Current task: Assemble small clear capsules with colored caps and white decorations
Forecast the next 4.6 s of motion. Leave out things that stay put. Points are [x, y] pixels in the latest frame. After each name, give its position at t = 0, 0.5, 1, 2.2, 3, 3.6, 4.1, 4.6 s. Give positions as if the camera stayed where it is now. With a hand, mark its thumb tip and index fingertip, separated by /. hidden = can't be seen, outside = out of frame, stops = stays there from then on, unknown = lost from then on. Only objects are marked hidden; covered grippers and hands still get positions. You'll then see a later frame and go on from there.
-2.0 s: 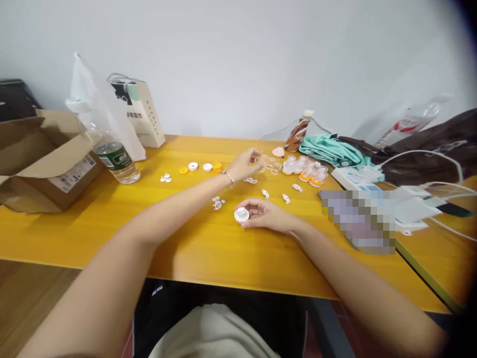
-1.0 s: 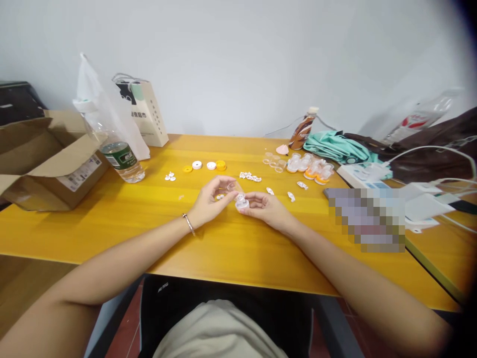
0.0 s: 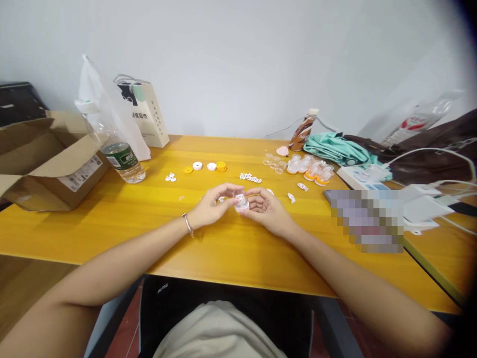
left hand: [238, 200]/[244, 189] [238, 198]/[246, 193] [242, 200]/[239, 191] [233, 189]/[245, 189] [239, 198]/[247, 190] [241, 202]/[246, 193] [244, 206]/[244, 195] [238, 197]/[240, 190]

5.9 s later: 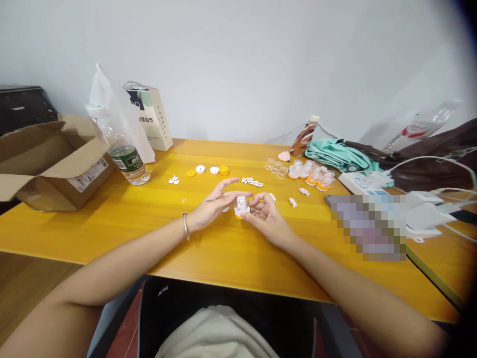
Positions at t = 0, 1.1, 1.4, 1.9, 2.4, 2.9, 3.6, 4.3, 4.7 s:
clear capsule dome: [241, 203] [243, 201] [242, 202] [243, 200] [243, 201] [243, 203] [245, 201] [238, 194] [239, 195]
left hand: [238, 196]/[241, 183] [239, 197]/[241, 187] [240, 196]/[244, 190] [236, 191]/[245, 191] [237, 191]/[248, 192] [246, 204]/[246, 202] [244, 215]/[253, 204] [244, 204]/[246, 198] [245, 204]/[248, 200]
right hand: [243, 213]/[256, 205] [246, 210]/[257, 204] [246, 211]/[257, 205] [246, 212]/[257, 206] [246, 212]/[256, 207] [245, 215]/[258, 209] [248, 214]/[259, 204] [249, 203]/[238, 204] [249, 203]/[239, 210]

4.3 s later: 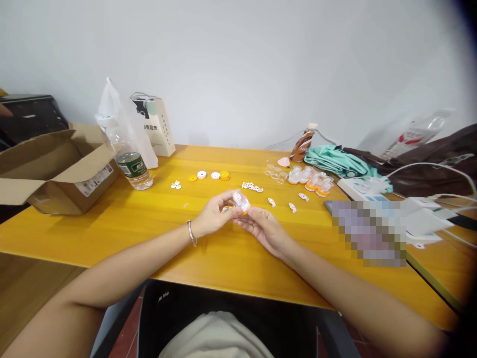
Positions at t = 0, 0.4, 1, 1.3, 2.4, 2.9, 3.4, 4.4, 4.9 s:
yellow capsule base with white insert: [244, 209] [244, 210] [243, 209] [245, 214] [312, 182] hidden hidden hidden hidden
clear capsule dome: [238, 199] [239, 200] [237, 200] [245, 210] [311, 176] hidden hidden hidden hidden
small white round piece: hidden hidden hidden hidden hidden hidden [174, 184] [237, 231] [237, 231]
left hand: [244, 209]/[246, 203] [245, 209]/[248, 205] [243, 209]/[247, 201] [244, 219]/[248, 202] [241, 215]/[245, 202] [186, 175]/[190, 173] [176, 183]/[174, 183] [197, 181]/[195, 174] [201, 179]/[201, 181]
right hand: [248, 208]/[238, 209] [249, 208]/[239, 214] [250, 205]/[241, 214] [241, 217]/[244, 204] [303, 186]/[308, 182] [292, 193]/[297, 196] [290, 203]/[286, 202] [278, 197]/[276, 195] [275, 197]/[274, 195]

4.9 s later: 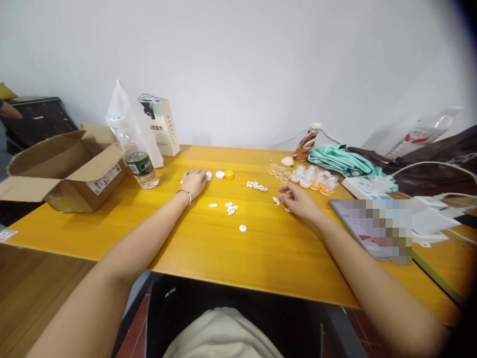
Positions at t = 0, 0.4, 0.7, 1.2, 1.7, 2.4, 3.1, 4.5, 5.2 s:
white disc with center hole: [208, 175] [208, 176] [208, 174] [240, 224] [244, 225] stops
left hand: [206, 178]/[206, 180] [208, 180]/[207, 179] [204, 173]/[206, 174] [241, 221]/[242, 221] [244, 224]/[246, 224] [251, 236]/[251, 225] [189, 200]/[191, 200] [192, 201]/[194, 201] [244, 220]/[247, 219]
right hand: [280, 195]/[279, 194] [280, 196]/[279, 194] [282, 198]/[280, 196] [276, 199]/[279, 199] [276, 199]/[278, 199] [275, 198]/[278, 200] [255, 226]/[255, 217] [251, 231]/[249, 221] [248, 228]/[250, 222]

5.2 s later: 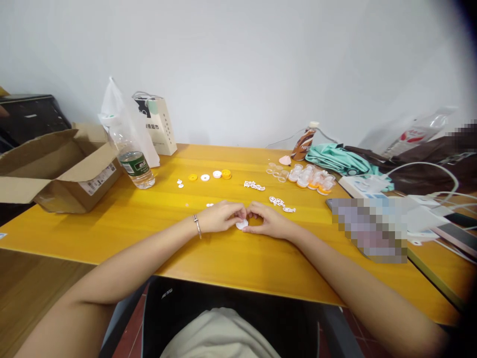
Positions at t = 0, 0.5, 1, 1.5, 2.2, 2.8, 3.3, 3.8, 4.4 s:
left hand: [241, 221]/[243, 220] [243, 220]/[243, 221] [242, 222]/[244, 223] [240, 224]/[242, 220] [238, 222]/[245, 221] [237, 222]/[245, 223] [237, 224]/[243, 224] [211, 195]/[211, 195] [209, 205]/[209, 206]

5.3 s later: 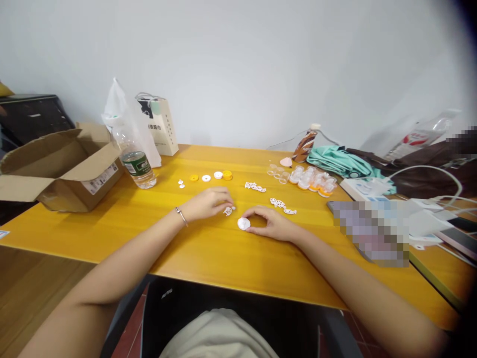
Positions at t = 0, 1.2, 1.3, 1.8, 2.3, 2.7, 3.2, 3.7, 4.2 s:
tiny white decoration: [233, 208] [246, 210] [246, 210] hidden hidden hidden hidden hidden hidden
left hand: [231, 205]/[233, 206] [245, 210]/[244, 208] [247, 214]/[246, 208] [248, 232]/[243, 221] [248, 232]/[243, 221] [247, 232]/[244, 221] [247, 232]/[245, 221] [243, 232]/[247, 221] [247, 226]/[247, 223]
right hand: [248, 228]/[243, 218] [248, 212]/[245, 210] [250, 213]/[247, 212] [250, 221]/[247, 223] [251, 223]/[245, 226] [250, 223]/[244, 226] [249, 221]/[245, 223] [251, 229]/[247, 219] [247, 232]/[247, 223]

